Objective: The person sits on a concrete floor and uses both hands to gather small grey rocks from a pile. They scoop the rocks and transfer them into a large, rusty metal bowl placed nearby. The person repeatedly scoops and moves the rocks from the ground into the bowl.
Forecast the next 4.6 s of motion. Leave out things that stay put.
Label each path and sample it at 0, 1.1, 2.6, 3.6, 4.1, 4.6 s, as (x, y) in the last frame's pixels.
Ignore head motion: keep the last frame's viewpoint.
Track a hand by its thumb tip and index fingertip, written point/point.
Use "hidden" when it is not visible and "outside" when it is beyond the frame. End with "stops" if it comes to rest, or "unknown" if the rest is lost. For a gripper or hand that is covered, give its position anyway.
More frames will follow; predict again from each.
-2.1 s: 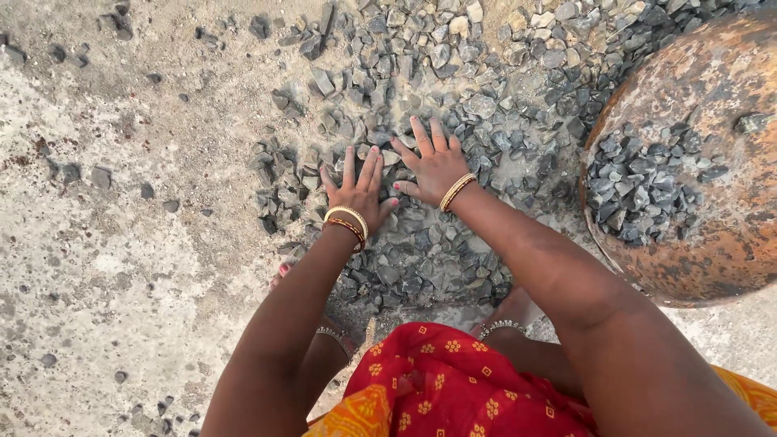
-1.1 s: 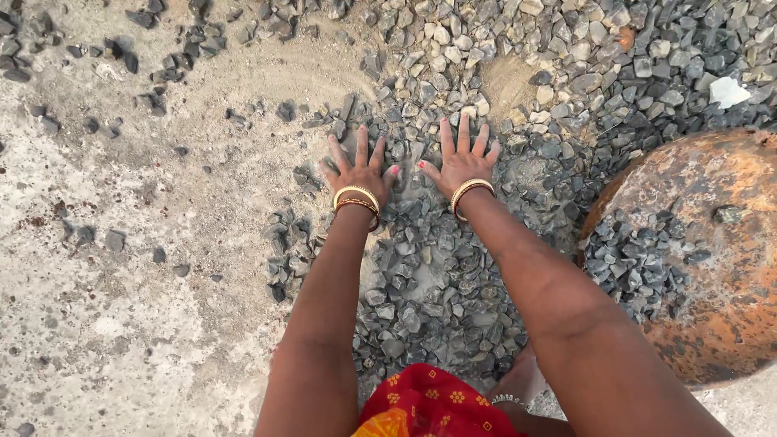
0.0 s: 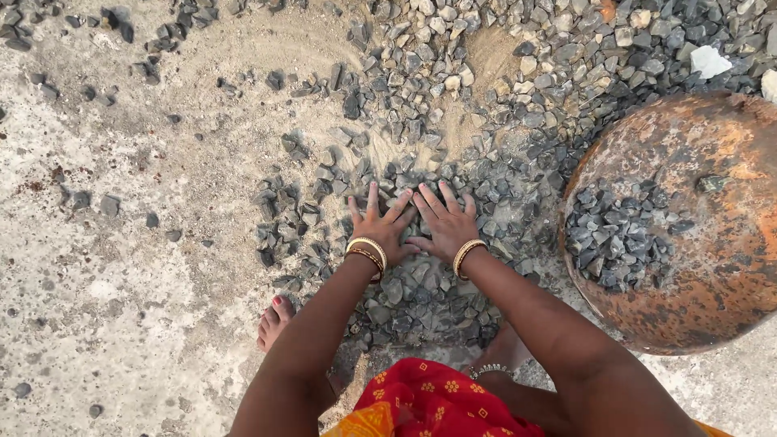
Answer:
bunch of small grey rocks: (415, 279) (412, 308) (407, 273) (403, 162) (404, 284) (411, 279)
left hand: (418, 256)/(415, 209) (408, 322)/(412, 285) (406, 246)/(400, 203) (375, 126)/(356, 89) (407, 276)/(399, 240) (384, 301)/(375, 277)
right hand: (410, 243)/(417, 195) (413, 309)/(408, 269) (404, 240)/(411, 193) (435, 132)/(456, 94) (411, 260)/(413, 218) (453, 266)/(457, 243)

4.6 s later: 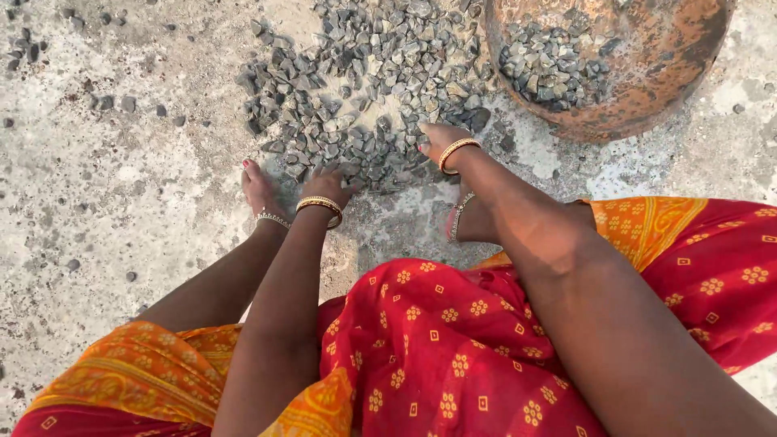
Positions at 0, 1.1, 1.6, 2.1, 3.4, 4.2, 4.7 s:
bunch of small grey rocks: (382, 168) (388, 185) (389, 185) (389, 198) (373, 191) (376, 194) (427, 176)
left hand: (359, 191)/(349, 172) (357, 206)/(358, 194) (374, 200)/(368, 195) (374, 214)/(374, 194) (334, 171)/(336, 171) (342, 220)/(347, 202) (421, 153)/(419, 152)
right hand: (420, 149)/(422, 127) (409, 174)/(411, 171) (407, 180)/(412, 181) (408, 192)/(408, 182) (409, 167)/(411, 169) (407, 199)/(414, 184) (442, 168)/(453, 160)

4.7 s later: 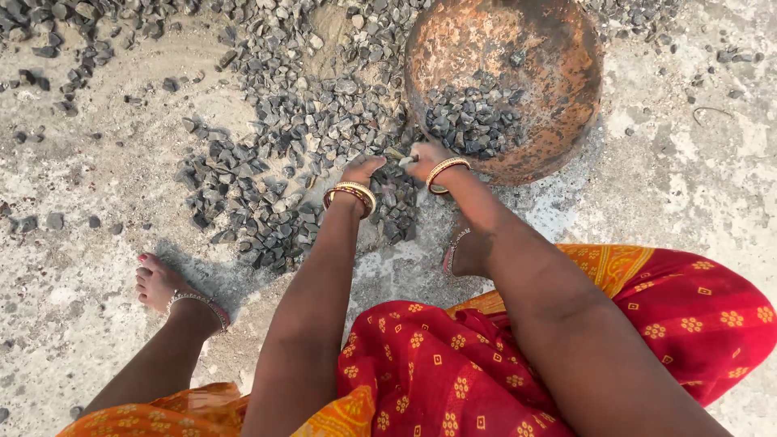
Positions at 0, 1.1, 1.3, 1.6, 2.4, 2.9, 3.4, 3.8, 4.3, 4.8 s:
bunch of small grey rocks: (392, 180) (365, 188) (364, 190) (361, 185) (370, 186) (363, 175) (376, 186) (382, 193) (356, 190) (376, 174)
left hand: (383, 159)/(381, 159) (335, 206)/(340, 181) (341, 206)/(346, 189) (333, 191)/(332, 184) (351, 195)/(358, 174) (341, 185)/(333, 179) (375, 195)/(368, 187) (375, 207)/(377, 203) (337, 179)/(334, 172) (354, 183)/(350, 173)
right hand: (405, 170)/(414, 163) (403, 187)/(384, 170) (387, 184)/(383, 179) (385, 161)/(381, 159) (387, 175)/(380, 170) (384, 152)/(383, 151) (386, 190)/(384, 175) (393, 183)/(389, 179) (391, 190)/(383, 188) (405, 161)/(404, 157)

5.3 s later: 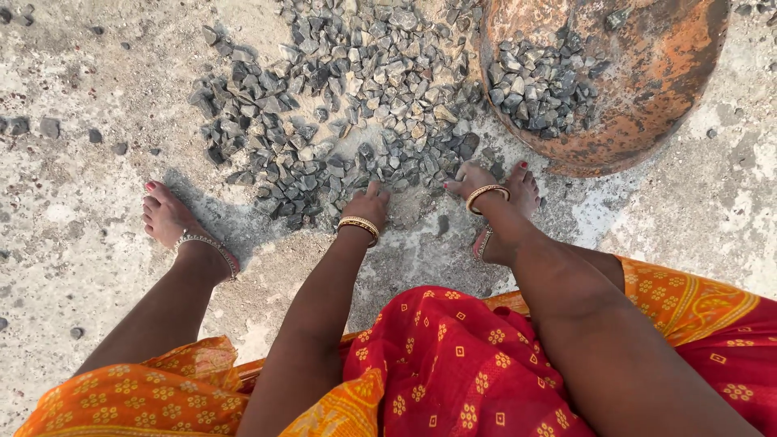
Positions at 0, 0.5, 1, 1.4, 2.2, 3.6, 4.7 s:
bunch of small grey rocks: (413, 192) (411, 187) (574, 64) hidden hidden (544, 159) hidden
left hand: (375, 210)/(387, 195) (375, 186)/(370, 185) (561, 69)/(559, 48) (276, 128)/(272, 124) (292, 199)/(237, 188) (535, 174)/(543, 142) (391, 162)/(363, 107)
right hand: (443, 181)/(457, 179) (455, 193)/(459, 186) (572, 65)/(602, 52) (395, 150)/(402, 140) (418, 194)/(449, 147) (577, 127)/(563, 129) (438, 185)/(447, 117)

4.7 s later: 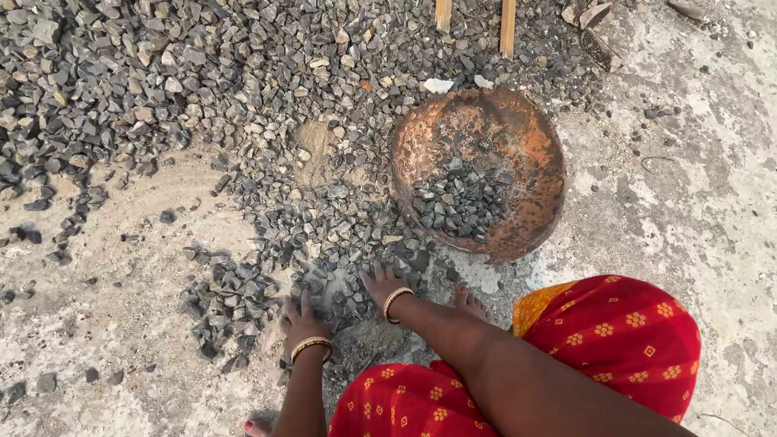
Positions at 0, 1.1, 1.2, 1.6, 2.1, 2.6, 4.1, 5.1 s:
bunch of small grey rocks: hidden (343, 290) (346, 290) (344, 278) (347, 280) (362, 253) (362, 263) (372, 228)
left hand: (337, 323)/(300, 293) (347, 296)/(332, 282) (350, 292)/(334, 280) (335, 290)/(307, 267) (351, 281)/(327, 272) (359, 240)/(359, 237) (322, 283)/(307, 260) (371, 230)/(364, 217)
right hand: (380, 323)/(363, 272) (347, 308)/(350, 287) (345, 306)/(348, 286) (368, 295)/(374, 268) (346, 286)/(363, 268) (362, 232)/(358, 241) (400, 249)/(413, 219) (369, 207)/(369, 211)

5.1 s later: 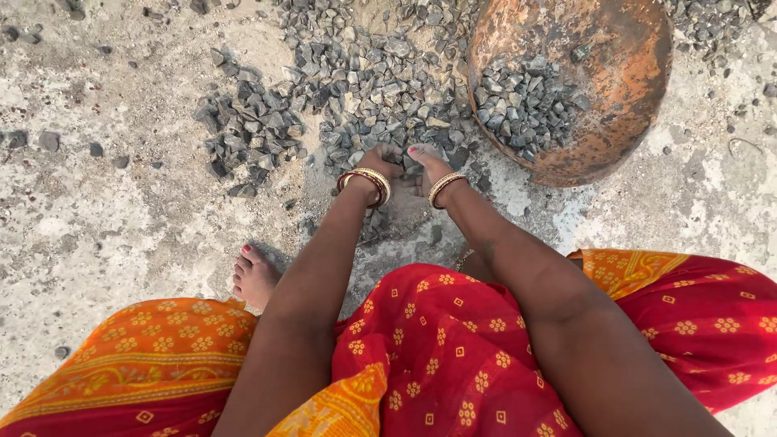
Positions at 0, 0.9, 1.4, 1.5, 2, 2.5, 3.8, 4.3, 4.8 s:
bunch of small grey rocks: (406, 170) (378, 192) (384, 211) (385, 208) (404, 151) (582, 58) hidden hidden hidden
left hand: (402, 172)/(401, 153) (360, 201)/(347, 172) (358, 213)/(358, 185) (373, 213)/(366, 180) (407, 147)/(406, 126) (601, 58)/(594, 18) unknown
right hand: (413, 148)/(410, 150) (415, 197)/(421, 176) (402, 226)/(419, 204) (389, 222)/(407, 200) (416, 121)/(404, 130) (578, 54)/(566, 50) (463, 96)/(467, 92) (389, 147)/(392, 143) (404, 160)/(405, 153)

